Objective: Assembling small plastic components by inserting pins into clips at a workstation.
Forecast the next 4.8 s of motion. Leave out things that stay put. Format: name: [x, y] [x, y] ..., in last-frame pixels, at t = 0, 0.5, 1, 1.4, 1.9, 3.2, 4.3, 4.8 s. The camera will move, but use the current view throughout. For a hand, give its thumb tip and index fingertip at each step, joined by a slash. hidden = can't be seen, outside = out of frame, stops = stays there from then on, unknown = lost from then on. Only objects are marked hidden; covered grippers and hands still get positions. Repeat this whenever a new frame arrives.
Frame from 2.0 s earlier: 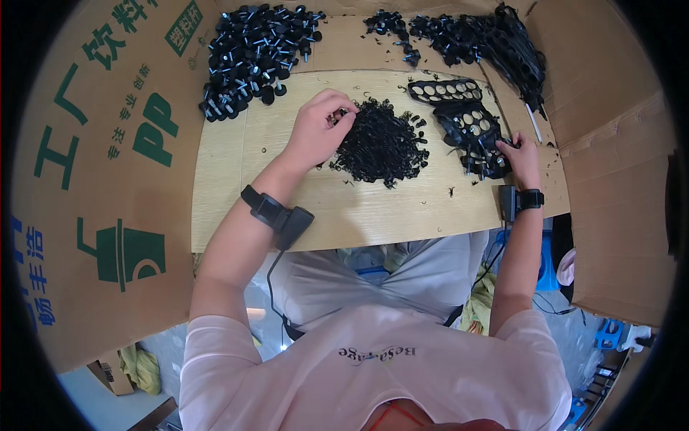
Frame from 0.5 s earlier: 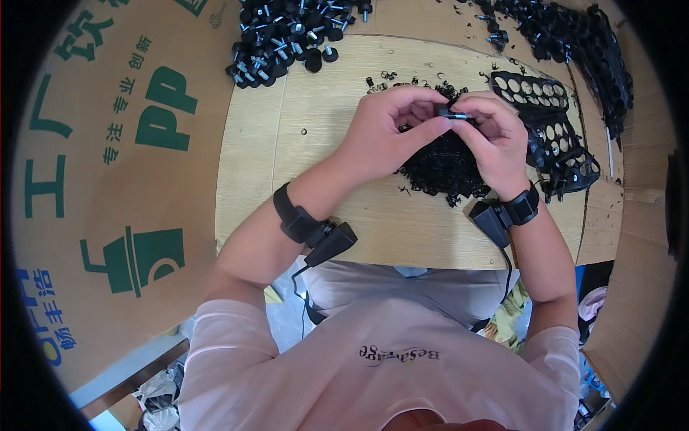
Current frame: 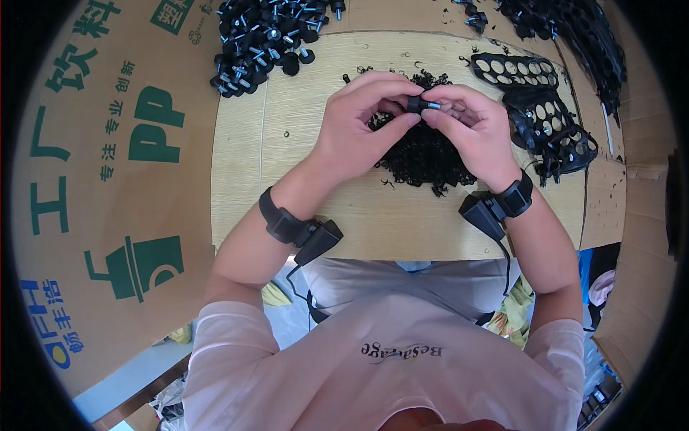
black knob with threaded metal pin: [420, 105] [417, 104] [420, 112] [422, 118] [430, 124] [419, 114] [436, 127] [424, 110]
left hand: [410, 120]/[418, 89] [410, 118]/[418, 88] [411, 124]/[422, 98] [414, 129]/[428, 105] [415, 132]/[432, 114] [408, 124]/[423, 100] [411, 130]/[430, 127] [406, 123]/[420, 96]
right hand: [429, 114]/[424, 97] [431, 117]/[422, 99] [431, 124]/[426, 115] [432, 125]/[431, 121] [437, 118]/[430, 116] [434, 124]/[427, 107] [444, 114]/[433, 119] [446, 105]/[435, 107]

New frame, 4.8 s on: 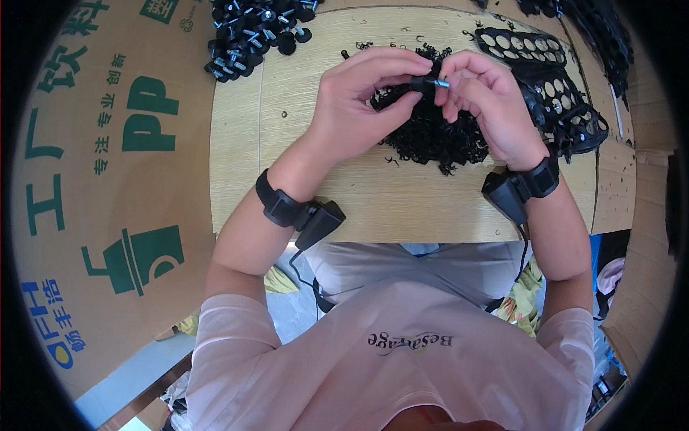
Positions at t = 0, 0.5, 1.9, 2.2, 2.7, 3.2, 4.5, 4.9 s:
black knob with threaded metal pin: [427, 83] [434, 96] [408, 66] [410, 71] [414, 73] [419, 75] [416, 76] [421, 85]
left hand: [409, 97]/[423, 68] [411, 102]/[434, 85] [404, 83]/[406, 54] [404, 86]/[409, 61] [405, 88]/[412, 64] [409, 92]/[416, 67] [407, 91]/[414, 66] [410, 100]/[420, 71]
right hand: [450, 77]/[439, 80] [443, 81]/[432, 83] [529, 36]/[513, 32] [491, 42]/[479, 39] [448, 71]/[445, 68] [469, 57]/[492, 94] [425, 100]/[436, 87] [434, 81]/[479, 102]

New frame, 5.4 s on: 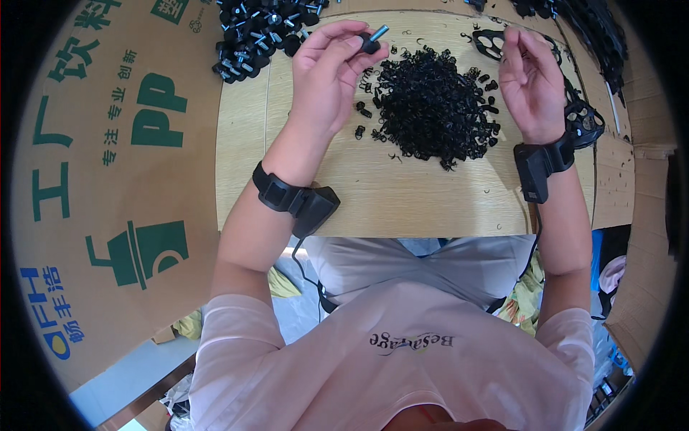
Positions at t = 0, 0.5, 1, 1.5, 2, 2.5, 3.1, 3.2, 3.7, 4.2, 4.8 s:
black knob with threaded metal pin: [372, 40] [390, 61] hidden hidden hidden hidden hidden hidden hidden hidden hidden
black knob with threaded metal pin: hidden hidden hidden hidden hidden hidden hidden [538, 53] [541, 204] [503, 116] [405, 91]
crumpled black perforated rubber sheet: [578, 114] [578, 114] [578, 114] [578, 114] [578, 114] [574, 114] [550, 101] [548, 101] [563, 110] stops
left hand: [350, 37]/[363, 26] [374, 50]/[386, 43] [262, 29]/[253, 15] [364, 53]/[368, 48] [400, 65]/[406, 51] [554, 115]/[557, 110] [546, 61]/[551, 53] [544, 74]/[547, 56] [534, 224]/[562, 173] [484, 115]/[476, 82] [419, 104]/[409, 72]
right hand: [532, 36]/[528, 44] [472, 50]/[446, 50] [448, 88]/[430, 85] [441, 79]/[445, 77] [550, 58]/[558, 34] [576, 151]/[572, 136] [564, 153]/[558, 127] [565, 153]/[560, 128] [546, 217]/[553, 179] [517, 114]/[511, 99] [468, 111]/[459, 92]

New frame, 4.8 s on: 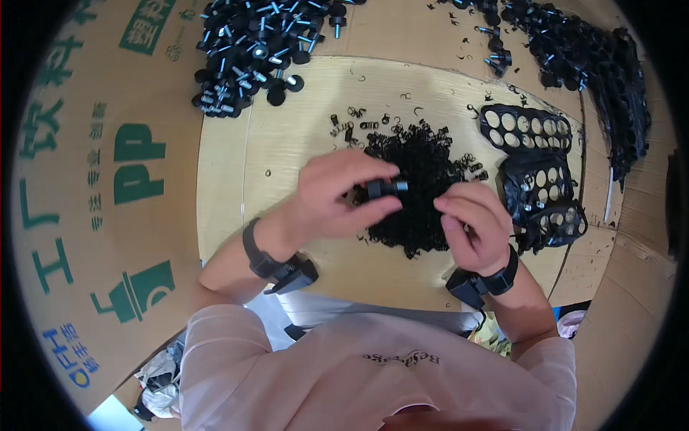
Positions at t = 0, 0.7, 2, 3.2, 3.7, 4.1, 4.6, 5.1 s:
black knob with threaded metal pin: [383, 189] [412, 181] [417, 167] [396, 134] [399, 160] [399, 162] [401, 155] [395, 150]
left hand: [395, 201]/[392, 170] [407, 201]/[407, 166] [399, 172]/[417, 164] [388, 143]/[388, 115] [387, 167]/[405, 151] [387, 170]/[398, 158] [391, 165]/[405, 150] [383, 157]/[385, 128]
right hand: [445, 212]/[439, 201] [453, 198]/[454, 171] [433, 158]/[424, 151] [431, 163]/[421, 162] [454, 165]/[441, 163] [433, 160]/[424, 146] [411, 169]/[422, 160] [439, 163]/[471, 185]

